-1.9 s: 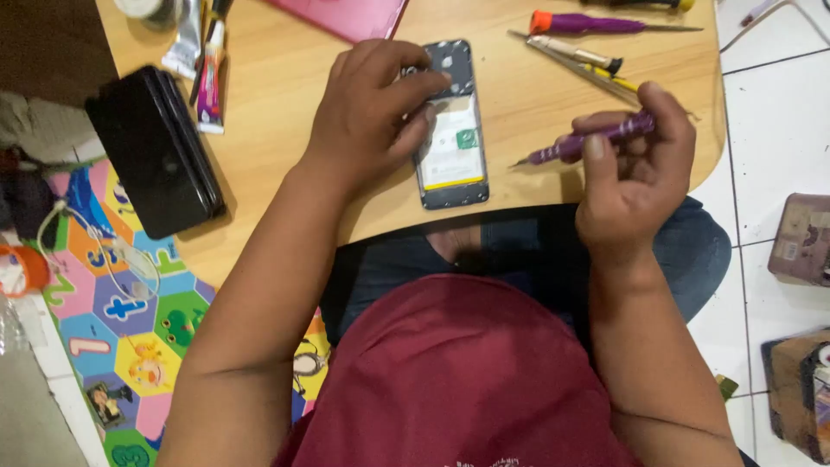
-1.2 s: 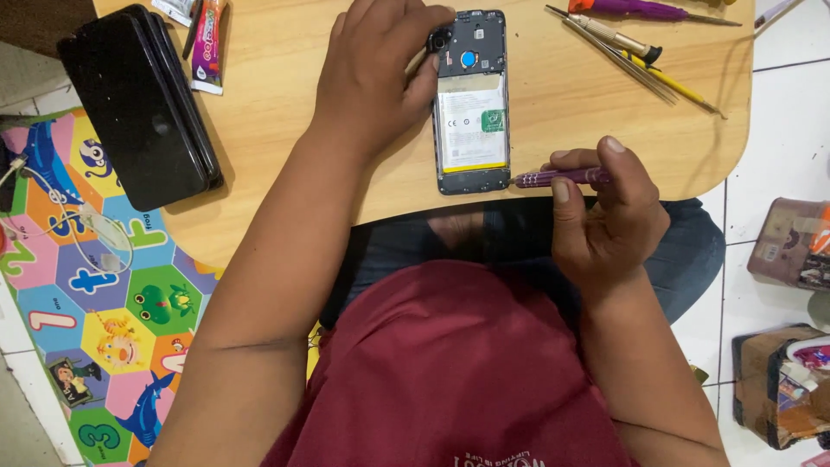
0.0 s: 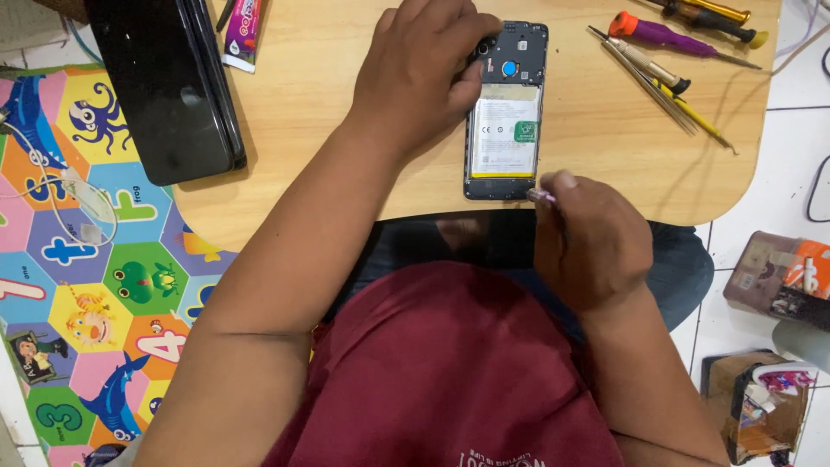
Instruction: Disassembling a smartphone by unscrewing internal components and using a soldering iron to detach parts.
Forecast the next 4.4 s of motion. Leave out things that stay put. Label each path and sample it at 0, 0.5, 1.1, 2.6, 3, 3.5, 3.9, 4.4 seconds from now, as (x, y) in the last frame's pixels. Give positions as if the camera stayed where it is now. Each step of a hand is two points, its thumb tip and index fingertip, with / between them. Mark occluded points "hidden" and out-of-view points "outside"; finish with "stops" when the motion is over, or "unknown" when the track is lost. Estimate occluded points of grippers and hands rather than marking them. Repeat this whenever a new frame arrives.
purple metal precision screwdriver: (545, 197) (569, 201) (569, 198) (591, 197) (593, 195) (673, 162) (650, 147) (693, 130)
left hand: (472, 68)/(492, 23) (474, 67)/(492, 23) (477, 63)/(494, 23) (488, 67)/(511, 24) (486, 66)/(512, 25) (512, 91)/(531, 56) (539, 163)/(550, 145) (559, 92)/(545, 82)
right hand: (546, 188)/(561, 177) (562, 193)/(591, 186) (575, 190)/(605, 180) (588, 198)/(626, 167) (587, 186)/(625, 157) (706, 154)/(781, 123) (674, 142)/(749, 109) (719, 126)/(803, 102)

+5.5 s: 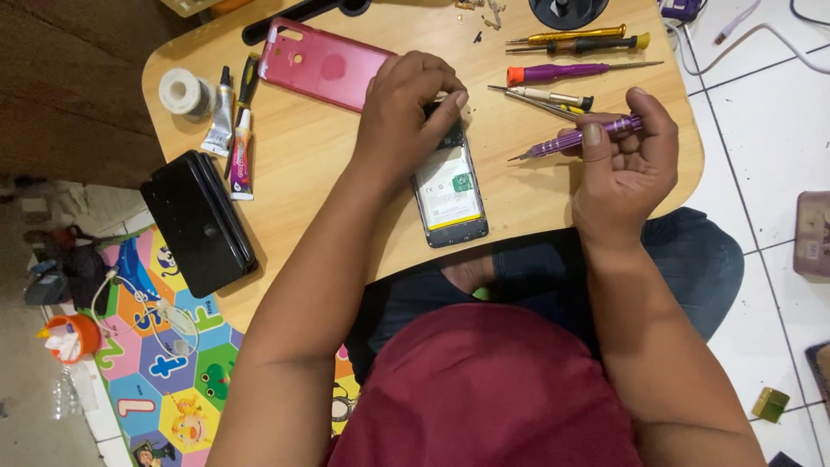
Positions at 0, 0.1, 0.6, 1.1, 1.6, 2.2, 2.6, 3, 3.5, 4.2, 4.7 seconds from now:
purple metal precision screwdriver: (577, 139) (577, 139) (509, 218) (466, 225) (463, 225) (459, 226) (454, 230) (459, 227) (456, 228) (418, 242) (427, 237)
left hand: (457, 99)/(455, 95) (448, 99)/(442, 96) (424, 179)/(418, 102) stops
right hand: (592, 126)/(631, 94) (594, 125)/(635, 92) (514, 222)/(543, 191) (472, 226)/(485, 201) (471, 223)/(482, 199) (469, 223)/(480, 200) (464, 225)/(471, 209) (469, 221)/(481, 201) (467, 220)/(474, 203) (430, 240)/(418, 240) (439, 230)/(425, 221)

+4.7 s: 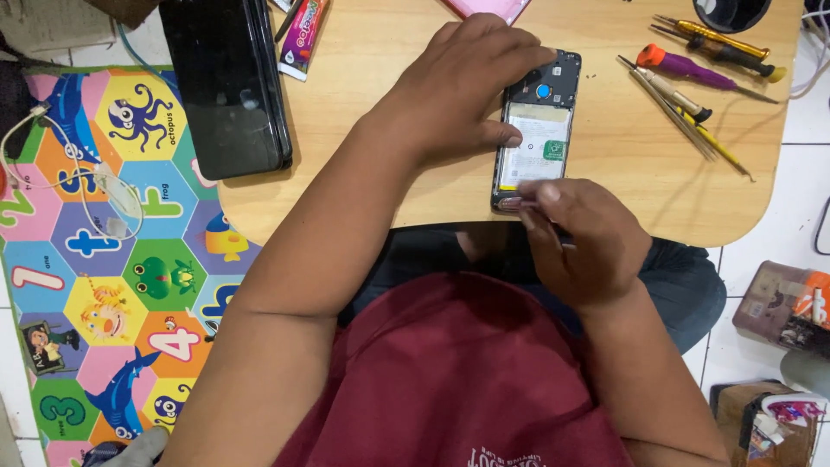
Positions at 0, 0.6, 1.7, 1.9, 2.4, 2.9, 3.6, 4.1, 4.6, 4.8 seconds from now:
purple metal precision screwdriver: (524, 205) (518, 200) (519, 206) (524, 205) (518, 204) (524, 198) (672, 166) (657, 168) (716, 156) (707, 157)
left hand: (503, 140)/(547, 52) (500, 139)/(544, 54) (502, 136)/(542, 52) (499, 137)/(543, 49) (499, 137)/(540, 52) (501, 138)/(544, 51) (535, 162)/(545, 148) (544, 173)/(544, 166) (601, 81)/(596, 72) (593, 77)/(597, 64)
right hand: (527, 201)/(547, 189) (517, 205)/(538, 188) (534, 205)/(555, 193) (523, 198)/(553, 201) (513, 195)/(547, 194) (523, 190)/(558, 186) (693, 160)/(784, 144) (671, 165)/(765, 146) (731, 149)/(817, 146) (720, 150)/(806, 144)

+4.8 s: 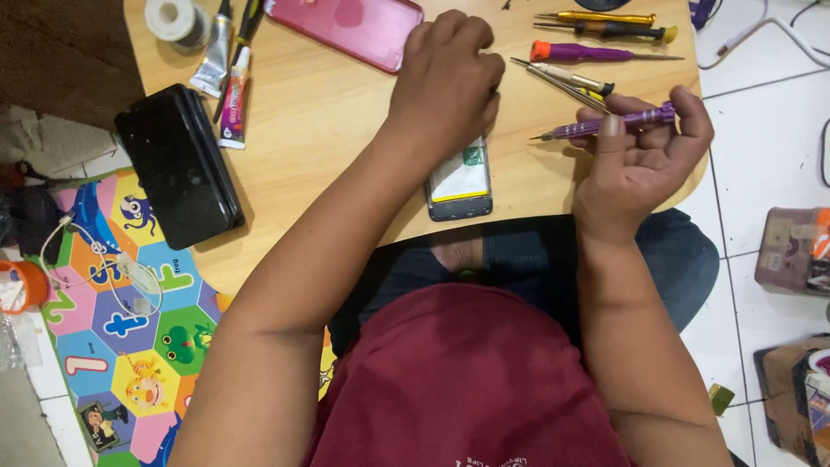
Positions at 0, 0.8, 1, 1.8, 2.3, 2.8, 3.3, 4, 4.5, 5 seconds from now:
purple metal precision screwdriver: (606, 126) (598, 126) (601, 124) (603, 125) (559, 152) (472, 188) (463, 188) (459, 192) (433, 205) (433, 206)
left hand: (489, 85)/(489, 73) (587, 321)/(615, 310) (559, 318)/(584, 307) (435, 206)/(444, 204) (528, 285)/(555, 300) (388, 115)/(391, 95) (401, 111)/(398, 101) (410, 120)/(403, 103) stops
right hand: (617, 116)/(678, 93) (610, 117)/(670, 92) (618, 111)/(675, 89) (616, 112)/(675, 90) (557, 147)/(606, 115) (465, 198)/(488, 162) (467, 192)/(489, 162) (464, 192)/(483, 168) (436, 203)/(435, 196) (439, 207)/(439, 201)

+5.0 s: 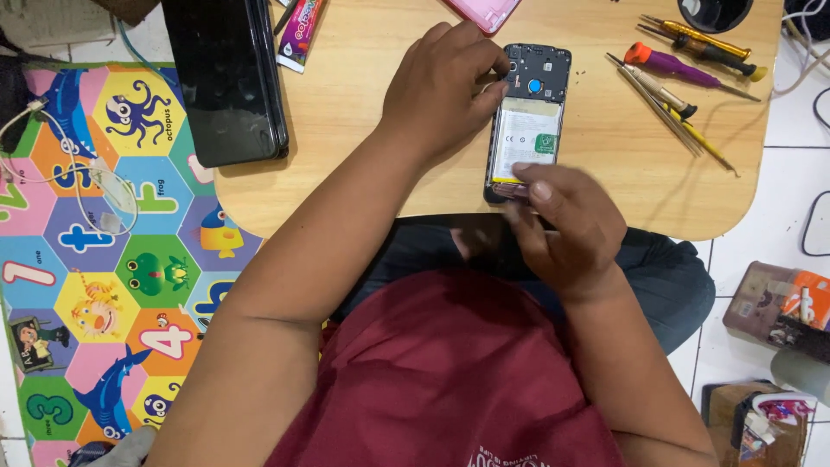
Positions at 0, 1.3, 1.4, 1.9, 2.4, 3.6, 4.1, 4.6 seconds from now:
purple metal precision screwdriver: (516, 191) (519, 179) (518, 182) (514, 188) (518, 188) (519, 180) (596, 165) (616, 168)
left hand: (496, 87)/(497, 71) (494, 87)/(493, 68) (493, 88)/(492, 67) (495, 86)/(494, 69) (495, 87)/(496, 68) (494, 87)/(494, 67) (501, 133)/(514, 125) (522, 180)/(521, 174)
right hand: (511, 192)/(539, 188) (535, 182)/(551, 160) (509, 191)/(538, 167) (529, 191)/(536, 169) (536, 190)/(543, 176) (520, 179)/(552, 155) (618, 156)/(685, 131) (631, 164)/(703, 144)

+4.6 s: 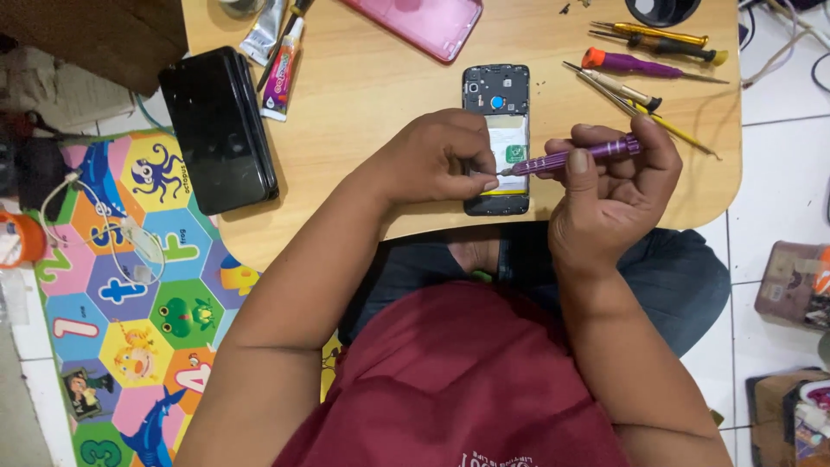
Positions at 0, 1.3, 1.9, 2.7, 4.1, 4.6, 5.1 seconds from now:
purple metal precision screwdriver: (568, 158) (638, 136) (630, 137) (629, 139) (627, 135) (599, 126) (550, 105)
opened smartphone with exposed battery: (497, 140) (497, 140) (497, 140) (497, 140) (467, 152) (465, 157) (465, 161)
left hand: (487, 183)/(485, 177) (536, 73)/(534, 67) (435, 66)/(437, 61) (451, 72)/(446, 61) (440, 171)/(468, 70) (441, 177)/(472, 78) (436, 173)/(466, 74)
right hand: (582, 152)/(640, 123) (651, 120)/(710, 102) (651, 120)/(700, 101) (655, 123)/(700, 103) (651, 116)/(695, 95) (615, 117)/(677, 80) (548, 101)/(590, 66)

